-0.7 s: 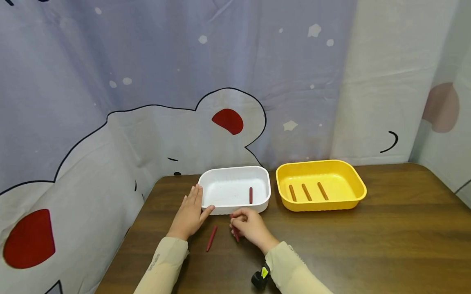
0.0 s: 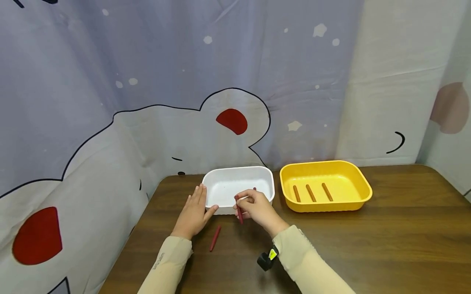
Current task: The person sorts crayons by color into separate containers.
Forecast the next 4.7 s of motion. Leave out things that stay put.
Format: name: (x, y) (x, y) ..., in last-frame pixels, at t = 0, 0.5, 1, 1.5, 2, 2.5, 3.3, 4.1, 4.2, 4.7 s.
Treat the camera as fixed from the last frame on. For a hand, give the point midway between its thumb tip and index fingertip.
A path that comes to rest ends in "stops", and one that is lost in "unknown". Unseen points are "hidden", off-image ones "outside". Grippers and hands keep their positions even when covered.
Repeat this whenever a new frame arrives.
red crayon: (239, 211) (241, 194) (243, 192) (244, 193) (243, 196) stops
right hand: (234, 199) (237, 185) (240, 184) (243, 186) (242, 186) (238, 188) (220, 219) (214, 231) stops

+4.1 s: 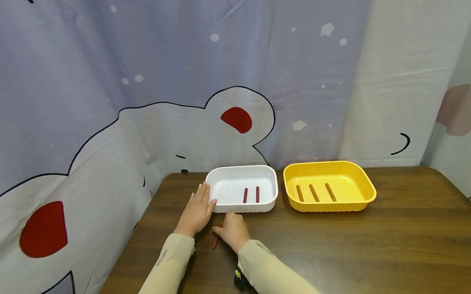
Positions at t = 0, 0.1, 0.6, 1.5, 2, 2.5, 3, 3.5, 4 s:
red crayon: (217, 237) (217, 237) (221, 236) (224, 225) (227, 208) (231, 194) (233, 191) (235, 194) (238, 195)
right hand: (217, 229) (217, 229) (219, 230) (221, 214) (224, 198) (229, 184) (231, 183) (234, 186) (239, 185)

